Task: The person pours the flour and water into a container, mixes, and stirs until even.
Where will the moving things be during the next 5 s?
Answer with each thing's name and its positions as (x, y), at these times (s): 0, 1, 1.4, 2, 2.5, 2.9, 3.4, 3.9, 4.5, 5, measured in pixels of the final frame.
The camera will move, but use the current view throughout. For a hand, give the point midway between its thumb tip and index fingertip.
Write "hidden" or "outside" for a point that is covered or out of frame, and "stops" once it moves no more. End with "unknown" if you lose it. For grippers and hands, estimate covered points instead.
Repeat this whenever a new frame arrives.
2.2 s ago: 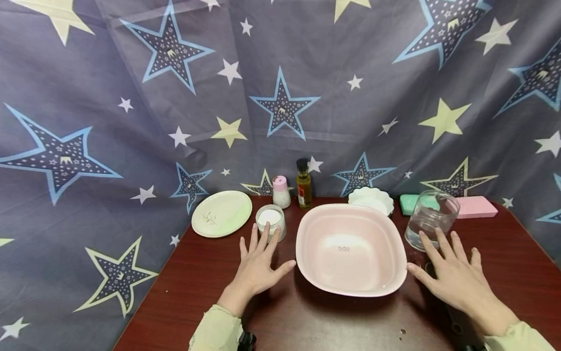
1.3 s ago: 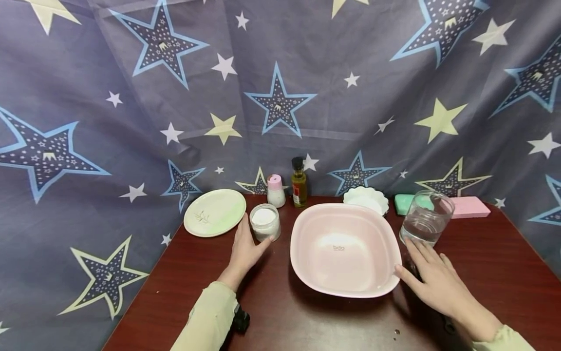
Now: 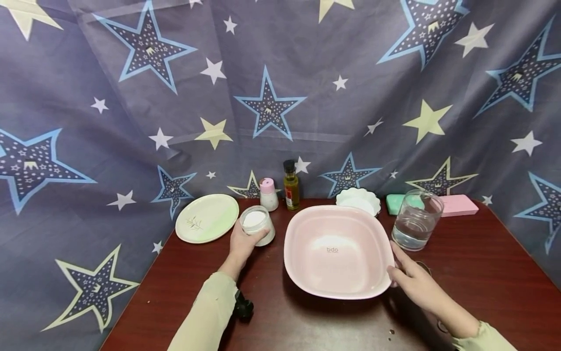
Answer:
small clear jar of flour: (257, 225) (274, 218) (294, 220) (315, 226) (320, 226) (320, 225) (319, 225) (318, 226) (317, 225) (299, 210)
left hand: (253, 221) (271, 216) (291, 223) (306, 226) (308, 223) (308, 223) (306, 221) (305, 221) (305, 222) (295, 213)

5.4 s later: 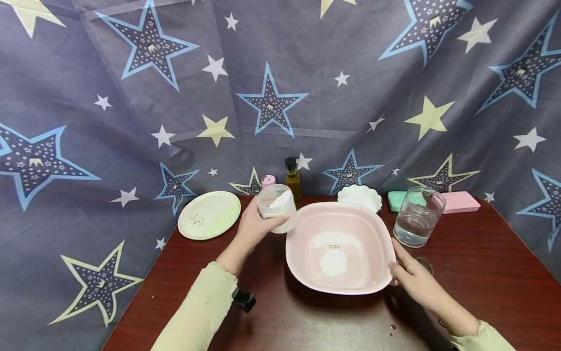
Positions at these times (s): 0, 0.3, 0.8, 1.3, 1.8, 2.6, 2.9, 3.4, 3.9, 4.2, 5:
small clear jar of flour: (276, 208) (264, 209) (260, 227) stops
left hand: (275, 205) (262, 205) (256, 223) (255, 227) (246, 229) (284, 246) (294, 248) (294, 253) stops
right hand: (383, 247) (383, 247) (383, 247) (383, 246) (383, 247) (383, 247) (383, 247) (384, 247) (404, 235) (424, 228) (417, 213)

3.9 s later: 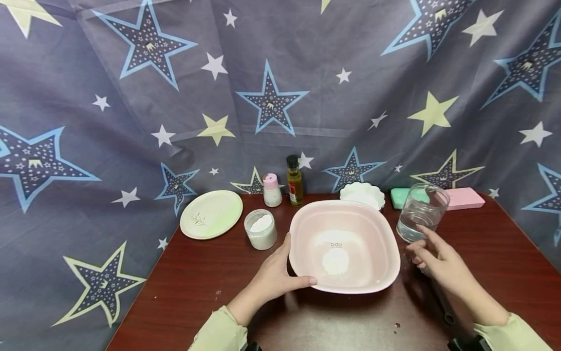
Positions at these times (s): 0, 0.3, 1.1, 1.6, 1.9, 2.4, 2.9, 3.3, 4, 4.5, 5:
large clear glass of water: (422, 213) (422, 213) (422, 214) (422, 214) (423, 214) (422, 211) (411, 209) (401, 214) (390, 217) (386, 218) (382, 219)
right hand: (408, 234) (428, 226) (421, 211) (418, 208) (419, 209) (416, 207) (405, 213) (398, 216) (390, 220) (387, 220) (386, 219)

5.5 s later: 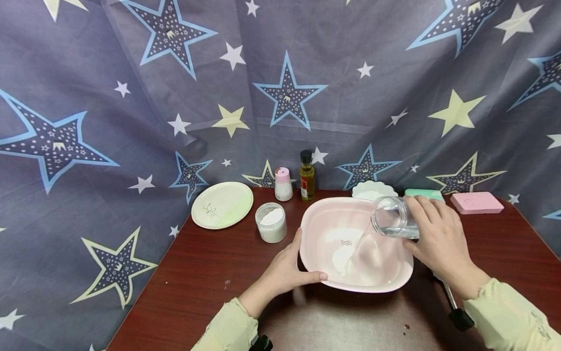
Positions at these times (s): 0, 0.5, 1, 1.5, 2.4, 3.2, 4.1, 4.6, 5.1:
large clear glass of water: (395, 217) (394, 216) (393, 215) (392, 215) (397, 214) (435, 209) (441, 216) stops
right hand: (400, 216) (399, 215) (397, 215) (397, 215) (400, 214) (428, 206) (441, 216) (449, 255) (450, 303)

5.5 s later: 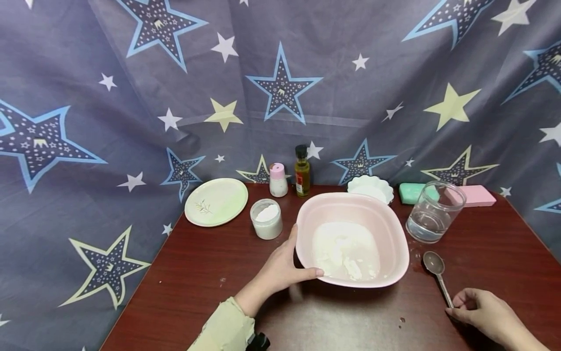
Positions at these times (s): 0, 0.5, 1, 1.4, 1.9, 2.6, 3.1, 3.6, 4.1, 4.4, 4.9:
dark metal spoon: (440, 280) (434, 277) (446, 244) (420, 225) (380, 230) (354, 248) (355, 237) (370, 237) (379, 254) (369, 264) (350, 256)
right hand: (443, 306) (443, 302) (455, 272) (438, 241) (395, 230) (362, 244) (362, 235) (376, 233) (383, 246) (377, 254) (358, 251)

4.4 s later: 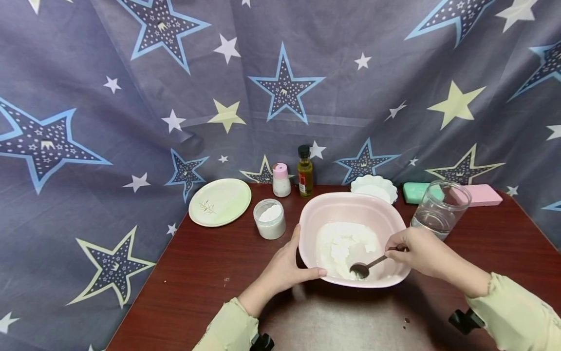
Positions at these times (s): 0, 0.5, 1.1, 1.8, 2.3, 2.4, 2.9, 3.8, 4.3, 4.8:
dark metal spoon: (373, 263) (353, 256) (349, 240) (369, 240) (377, 255) (374, 257) (359, 254) (362, 237) (380, 235) (382, 250)
right hand: (380, 254) (361, 251) (356, 236) (378, 234) (384, 244) (382, 245) (368, 244) (371, 231) (384, 229) (386, 238)

